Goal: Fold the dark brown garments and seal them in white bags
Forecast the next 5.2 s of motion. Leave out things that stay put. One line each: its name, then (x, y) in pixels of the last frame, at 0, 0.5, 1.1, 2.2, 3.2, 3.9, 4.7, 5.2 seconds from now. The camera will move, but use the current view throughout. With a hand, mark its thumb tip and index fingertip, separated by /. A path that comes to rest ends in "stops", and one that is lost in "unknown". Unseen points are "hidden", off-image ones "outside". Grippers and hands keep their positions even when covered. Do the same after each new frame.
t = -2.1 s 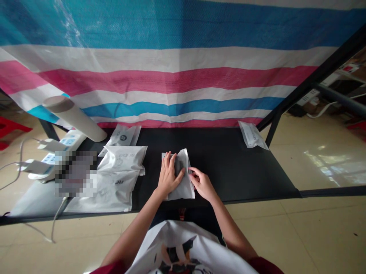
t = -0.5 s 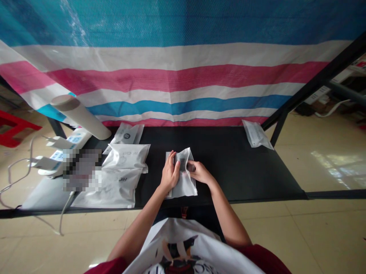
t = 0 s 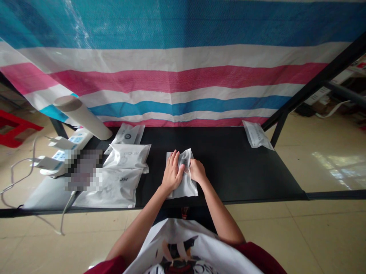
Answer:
white zip bag with label: (182, 174) (184, 174) (193, 189) stops
dark brown garment: (185, 164) (209, 172) (188, 164) (185, 156) (188, 162) (186, 161) stops
left hand: (182, 165)/(180, 153) (192, 168)/(189, 156) (180, 169)/(170, 153) (170, 149)/(164, 150) (180, 167)/(175, 163) (178, 170)/(170, 157) (176, 174)/(166, 158) (174, 175)/(166, 161)
right hand: (182, 168)/(184, 166) (209, 170)/(208, 165) (205, 164)/(205, 162) (206, 157)/(205, 154) (204, 166)/(202, 161) (207, 169)/(207, 160) (211, 168)/(209, 164) (211, 168)/(209, 166)

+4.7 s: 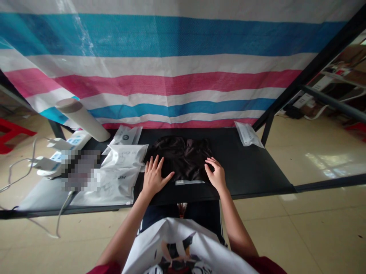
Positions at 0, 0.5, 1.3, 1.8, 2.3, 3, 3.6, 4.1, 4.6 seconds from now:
dark brown garment: (182, 158) (182, 158) (182, 158) (182, 158) (191, 156) (190, 163) (188, 158) stops
left hand: (173, 172)/(163, 157) (171, 173)/(163, 159) (167, 181)/(156, 167) (162, 156)/(151, 147) (198, 180)/(199, 164) (168, 189)/(174, 179) (166, 167)/(167, 168) (170, 158)/(164, 154) (171, 159)/(171, 158)
right hand: (206, 165)/(204, 161) (206, 166)/(204, 164) (206, 165)/(204, 164) (206, 165)/(204, 163) (206, 165)/(204, 163) (208, 196)/(205, 184) (211, 167)/(210, 167) (206, 158)/(210, 152) unknown

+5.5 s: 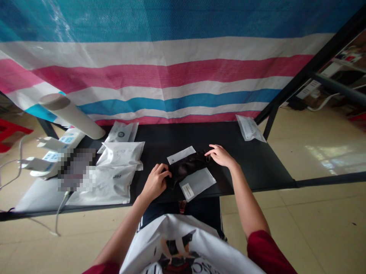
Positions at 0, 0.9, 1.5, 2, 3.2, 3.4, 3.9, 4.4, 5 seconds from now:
white zip bag with label: (192, 175) (191, 175) (193, 174) (193, 174) (173, 163) (169, 162) (170, 160) (171, 155) (171, 157)
dark brown garment: (188, 167) (188, 170) (189, 161) (186, 156) (192, 150) (195, 154) (197, 172) (185, 167) (188, 161)
left hand: (162, 181)/(173, 178) (180, 198)/(190, 188) (185, 164)/(183, 154) (185, 164)/(180, 155) (169, 180)/(166, 167) (174, 173)/(169, 161) (176, 175)/(176, 173) (168, 166)/(170, 162) (176, 171)/(178, 169)
right hand: (212, 154)/(206, 155) (192, 153)/(186, 151) (196, 158)/(191, 153) (187, 176)/(184, 170) (195, 143)/(194, 142) (199, 154)/(199, 148) (199, 171)/(199, 165) (186, 172)/(181, 163) (190, 158)/(188, 156)

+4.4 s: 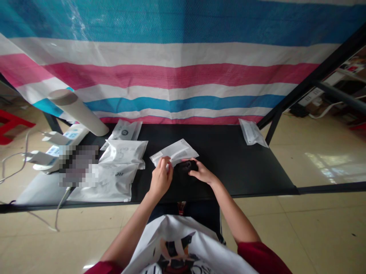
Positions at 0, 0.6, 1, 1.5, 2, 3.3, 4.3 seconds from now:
white zip bag with label: (174, 155) (174, 157) (170, 157) (169, 160) (173, 163) (173, 165) (188, 161)
dark brown garment: (186, 167) (190, 162) (185, 163) (179, 162) hidden hidden hidden
left hand: (171, 166)/(173, 162) (178, 171)/(180, 170) (179, 171)/(182, 171) (181, 173)/(183, 173) (186, 176)/(189, 175) (187, 179)/(191, 179) (158, 174)/(159, 172)
right hand: (188, 173)/(183, 164) (192, 159)/(190, 157) (188, 160)/(185, 160) (183, 163)/(181, 162) (183, 160)/(181, 159) (189, 174)/(194, 175) (185, 177)/(184, 167)

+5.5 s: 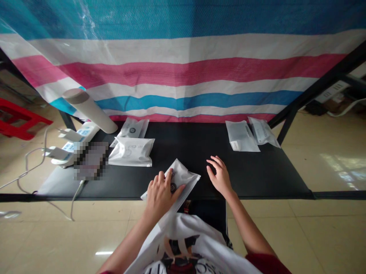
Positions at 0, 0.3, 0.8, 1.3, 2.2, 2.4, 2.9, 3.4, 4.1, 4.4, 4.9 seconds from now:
white zip bag with logo: (172, 189) (183, 186) (184, 180) (183, 168) (185, 167) (187, 168) (188, 170) (188, 170) hidden hidden hidden
dark brown garment: hidden hidden hidden hidden (198, 160) (212, 161) (192, 158) (191, 159) (196, 158) (195, 157) (190, 154)
left hand: (182, 185)/(172, 170) (187, 164)/(177, 160) (191, 151)/(192, 153) (191, 147)/(190, 142) (185, 163)/(182, 150) (190, 166)/(190, 154) (181, 161)/(173, 148) (171, 166)/(172, 154) (171, 158)/(174, 155) (179, 163)/(178, 162) (175, 166)/(171, 157)
right hand: (208, 167)/(206, 161) (203, 166)/(199, 169) (195, 158)/(195, 165) (200, 177)/(199, 176) (193, 163)/(193, 161) (214, 158)/(211, 155) (206, 159)/(208, 161) (211, 161)/(209, 156) (229, 155)/(222, 156) (211, 162)/(209, 155) (208, 164)/(208, 156)

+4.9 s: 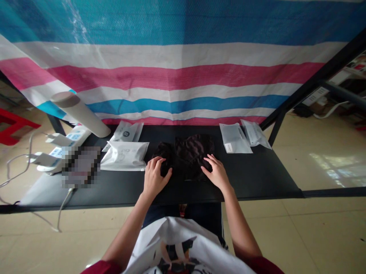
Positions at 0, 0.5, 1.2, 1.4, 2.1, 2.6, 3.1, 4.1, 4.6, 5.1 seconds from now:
dark brown garment: (184, 158) (183, 159) (180, 161) (180, 161) (180, 161) (179, 164) (188, 160) (187, 157) stops
left hand: (170, 170)/(166, 161) (169, 174)/(161, 158) (161, 174)/(158, 164) (160, 174)/(157, 165) (152, 174)/(144, 172) (150, 173)/(149, 171) (191, 182)/(190, 173) (164, 167)/(166, 170) (166, 154)/(162, 152) (169, 159)/(170, 154)
right hand: (203, 167)/(203, 158) (214, 168)/(211, 164) (215, 168)/(213, 166) (215, 168)/(213, 166) (215, 170)/(213, 168) (209, 180)/(207, 172) (205, 181)/(202, 171) (212, 170)/(210, 168) (204, 152)/(210, 146) (203, 157)/(204, 152)

